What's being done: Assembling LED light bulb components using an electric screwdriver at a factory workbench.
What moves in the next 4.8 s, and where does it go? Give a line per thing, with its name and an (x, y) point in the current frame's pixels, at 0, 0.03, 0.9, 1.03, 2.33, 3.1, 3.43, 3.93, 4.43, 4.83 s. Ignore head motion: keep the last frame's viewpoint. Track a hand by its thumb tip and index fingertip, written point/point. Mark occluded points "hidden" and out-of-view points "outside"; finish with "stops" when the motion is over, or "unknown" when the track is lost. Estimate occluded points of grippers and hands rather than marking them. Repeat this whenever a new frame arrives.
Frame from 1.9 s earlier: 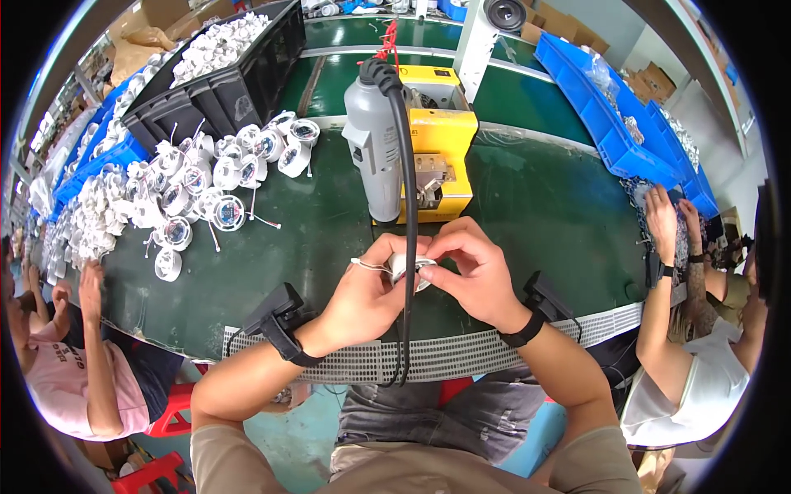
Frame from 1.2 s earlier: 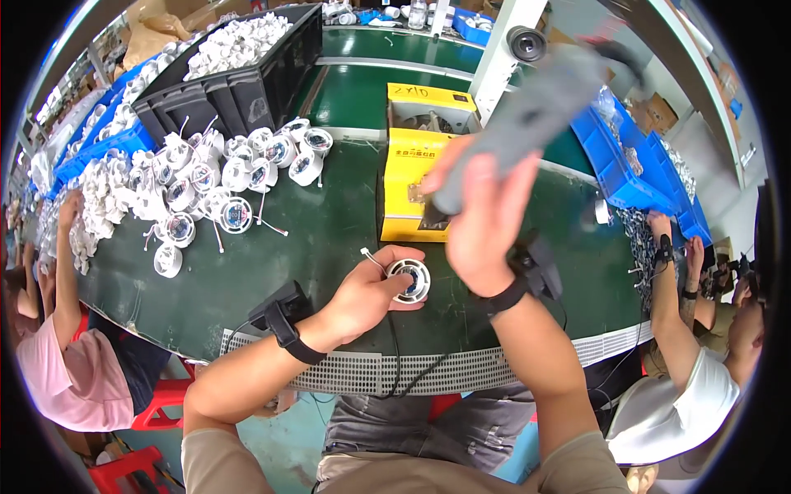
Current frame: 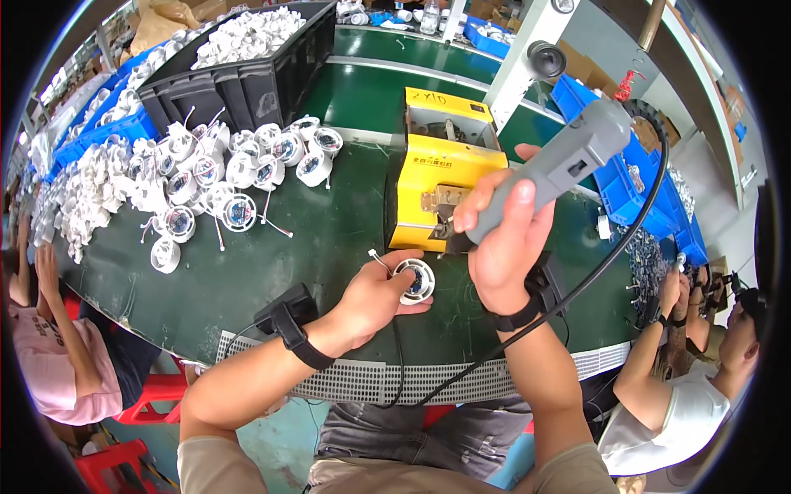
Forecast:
grey electric screwdriver: (548, 173) (546, 176) (506, 206) (509, 210) (395, 155) stops
white round bulb housing with wired board: (413, 280) (413, 282) (410, 282) (412, 283) (289, 191) stops
white round bulb housing with wired board: (603, 227) (603, 227) (603, 227) (603, 227) (433, 293) (415, 287) (413, 291) (423, 281) (434, 287) (438, 291)
left hand: (412, 273)/(423, 261) (412, 272)/(423, 260) (411, 270)/(421, 261) (414, 270)/(426, 261) (438, 326)/(447, 270) (422, 311)/(433, 267) (403, 252)/(433, 264) (413, 265)/(430, 257) (424, 287)/(413, 218) (429, 288)/(418, 222)
right hand: (523, 176)/(512, 147) (523, 183)/(510, 153) (470, 235)/(463, 190) (476, 244)/(462, 195) (446, 326)/(465, 297) (464, 286)/(456, 291) (445, 302)/(448, 305) (447, 286)/(455, 275) (449, 297)/(446, 280) (442, 300)/(456, 277)

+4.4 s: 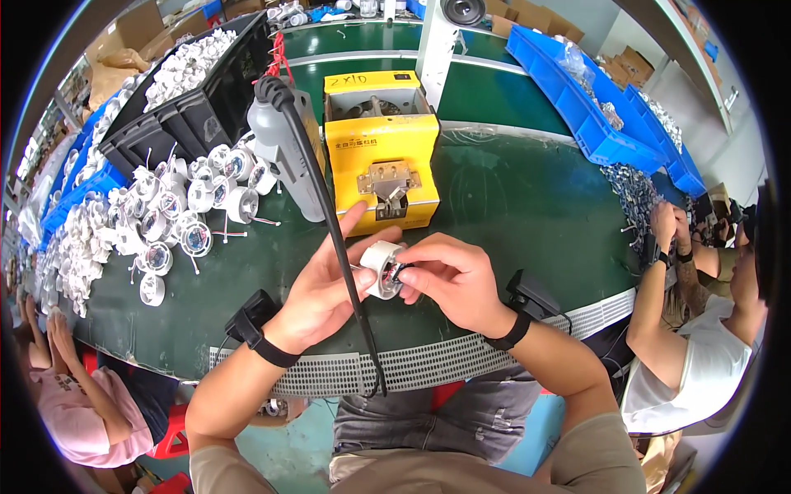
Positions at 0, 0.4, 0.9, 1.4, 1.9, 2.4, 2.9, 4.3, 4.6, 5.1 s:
grey electric screwdriver: (288, 151) (288, 151) (288, 151) (288, 151) (465, 107) (456, 95) (442, 159) (389, 163) stops
white round bulb housing with wired board: (383, 269) (390, 275) (386, 281) (374, 289) (363, 276) (363, 274) (360, 272) hidden hidden hidden
white round bulb housing with wired board: hidden hidden hidden (560, 206) (560, 206) (560, 206) (560, 206) hidden (562, 194) (414, 244)
left hand: (371, 272)/(360, 203) (379, 271)/(366, 206) (387, 272)/(379, 230) (384, 290)/(387, 249) (379, 267)/(382, 251) (379, 266)/(384, 252) (374, 263)/(377, 249) (237, 211)/(208, 167) (266, 240)/(263, 241) (318, 216)/(355, 208)
right hand: (408, 276)/(402, 260) (403, 280)/(411, 255) (401, 282)/(399, 251) (395, 257)/(396, 225) (439, 110)/(450, 74) (432, 97)/(439, 82) (423, 164)/(423, 136) (581, 171)/(621, 173) (543, 190)/(553, 187) (356, 259)/(369, 222)

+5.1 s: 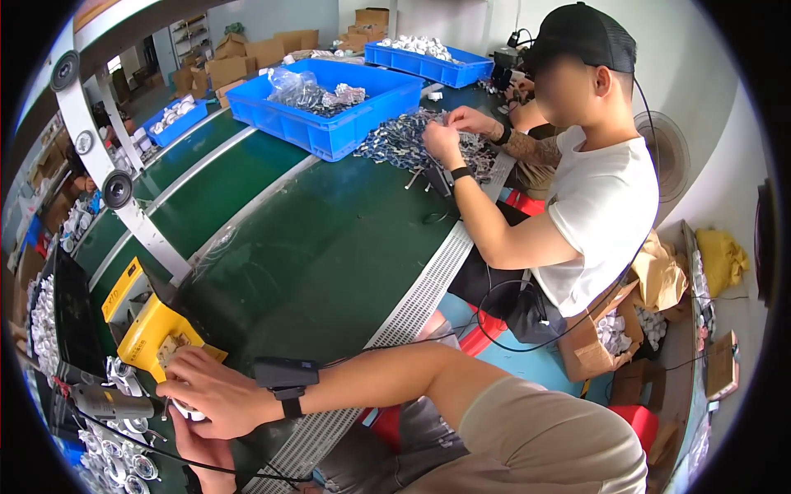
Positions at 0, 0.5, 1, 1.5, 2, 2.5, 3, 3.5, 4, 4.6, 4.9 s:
grey electric screwdriver: (114, 403) (114, 403) (114, 403) (114, 403) (114, 403) (114, 403) (114, 403) (114, 403) (114, 403) (105, 416) (128, 330)
white round bulb housing with wired board: (188, 406) (187, 425) (202, 412) (188, 417) (188, 414) (180, 410) (179, 414) (187, 416) (198, 409) (208, 405) (213, 403)
left hand: (165, 408)/(181, 381) (152, 422)/(171, 402) (161, 411)/(175, 387) (172, 409)/(201, 393) (173, 399)/(191, 376) (174, 408)/(181, 382) (180, 413)/(172, 379) (185, 412)/(181, 376) (213, 401)/(193, 370) (211, 395)/(201, 369) (221, 390)/(219, 370)
right hand: (195, 423)/(176, 400) (194, 411)/(186, 403) (187, 386)/(187, 390) (210, 396)/(213, 394) (211, 388)/(220, 393) (218, 396)/(201, 382) (209, 397)/(196, 394) (214, 408)/(205, 394) (212, 391)/(200, 376) (143, 424)/(109, 368) (128, 346)/(118, 284)

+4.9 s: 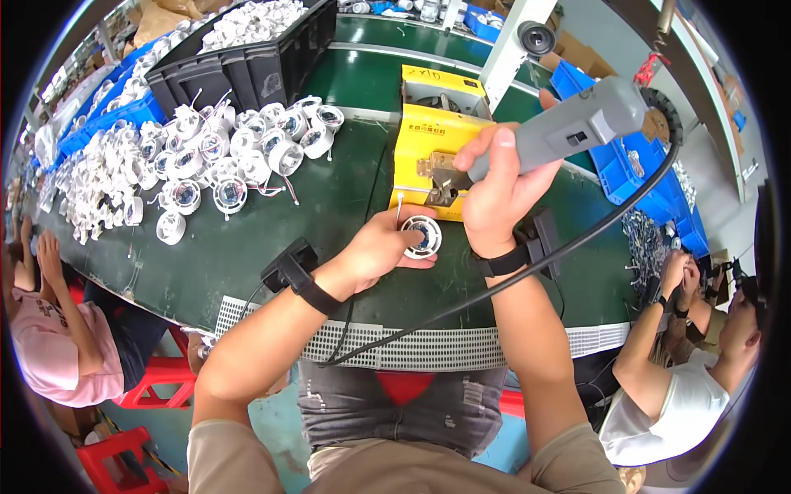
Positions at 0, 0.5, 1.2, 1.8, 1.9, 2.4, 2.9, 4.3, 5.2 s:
grey electric screwdriver: (559, 133) (538, 122) (534, 120) (517, 165) (521, 166) (517, 172) (367, 110) stops
white round bulb housing with wired board: hidden hidden hidden hidden hidden (607, 206) (607, 206) (427, 242) (420, 249)
left hand: (423, 234)/(434, 219) (427, 235)/(433, 222) (428, 235)/(432, 222) (426, 234)/(433, 222) (428, 233)/(434, 221) (426, 233)/(432, 221) (282, 174)/(273, 123) (406, 242)/(415, 222) (406, 211)/(438, 227)
right hand: (506, 127)/(543, 94) (498, 115)/(513, 95) (498, 114)/(508, 99) (493, 165)/(493, 141) (491, 166)/(491, 142) (459, 186)/(466, 161) (568, 178)/(590, 181) (434, 254)/(435, 220) (451, 256)/(450, 263)

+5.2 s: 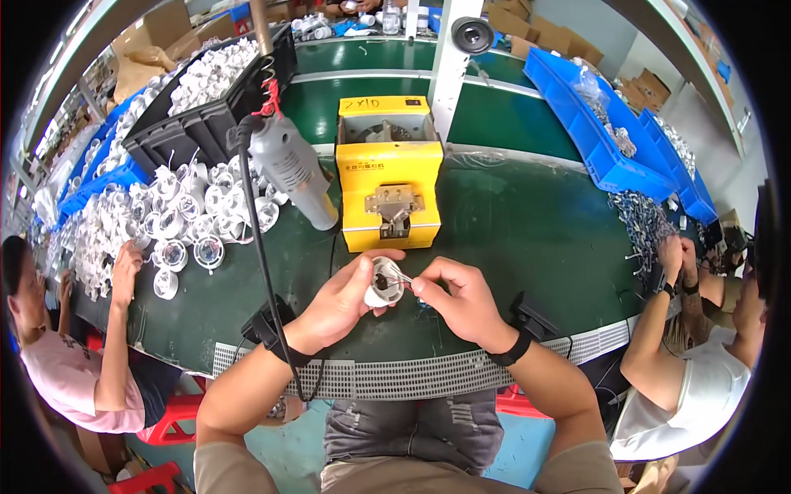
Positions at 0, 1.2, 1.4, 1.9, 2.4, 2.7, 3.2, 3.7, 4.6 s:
grey electric screwdriver: (293, 169) (293, 169) (293, 169) (293, 169) (293, 169) (300, 157) (464, 131) (456, 132) (454, 199)
white round bulb housing with wired board: (383, 283) (385, 282) (387, 288) (397, 290) (404, 280) (407, 295) (415, 280) (410, 275) (409, 271)
left hand: (360, 249)/(402, 256) (372, 273)/(399, 243) (378, 277)/(409, 251) (386, 279)/(399, 231) (400, 280)/(412, 256) (402, 274)/(416, 256) (405, 280)/(415, 263) (401, 273)/(411, 257) (396, 267)/(409, 259)
right hand: (416, 285)/(418, 291) (406, 289)/(400, 275) (402, 292)/(398, 278) (398, 294)/(406, 260) (397, 231)/(403, 202) (295, 218)/(318, 159) (457, 126)/(460, 95) (447, 138)/(441, 113) (437, 223)/(426, 177)

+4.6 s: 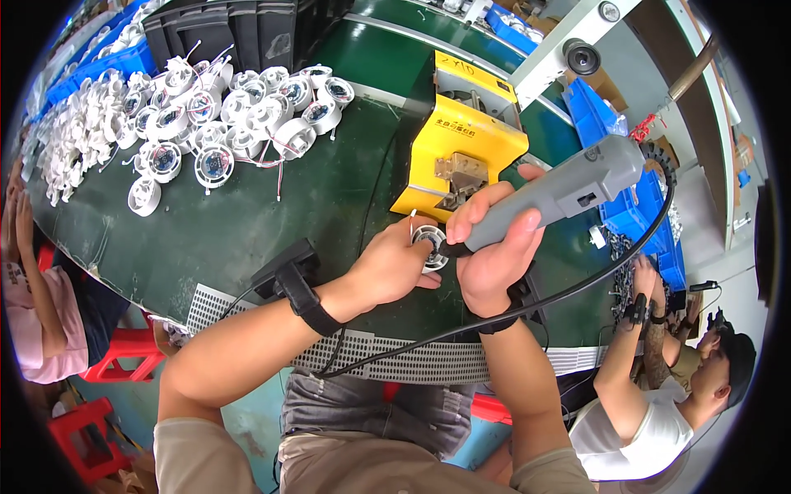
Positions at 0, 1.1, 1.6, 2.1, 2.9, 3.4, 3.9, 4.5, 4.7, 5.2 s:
grey electric screwdriver: (550, 198) (383, 90) (383, 90) (383, 90) (383, 90) (383, 90) (383, 90) (383, 90) (383, 90) (402, 93)
white round bulb housing with wired board: (598, 236) (558, 228) (450, 267) (444, 256) (446, 251) (455, 245) (452, 245) (438, 252) (435, 253) (425, 262)
left hand: (430, 241)/(439, 236) (398, 275)/(406, 271) (446, 271)/(461, 244) (429, 288)/(446, 228) (424, 227)/(441, 224) (424, 233)/(445, 208) (429, 247)/(452, 209) (432, 252)/(440, 223) (425, 250)/(438, 225) (424, 240)/(436, 229)
right hand: (541, 215)/(518, 165) (549, 242)/(568, 238) (457, 277)/(471, 245) (469, 266)/(459, 248) (449, 252)/(462, 239) (456, 249)/(451, 232) (444, 253)/(456, 243) (443, 253)/(446, 231) (442, 252)/(446, 232) (376, 151)/(424, 95)

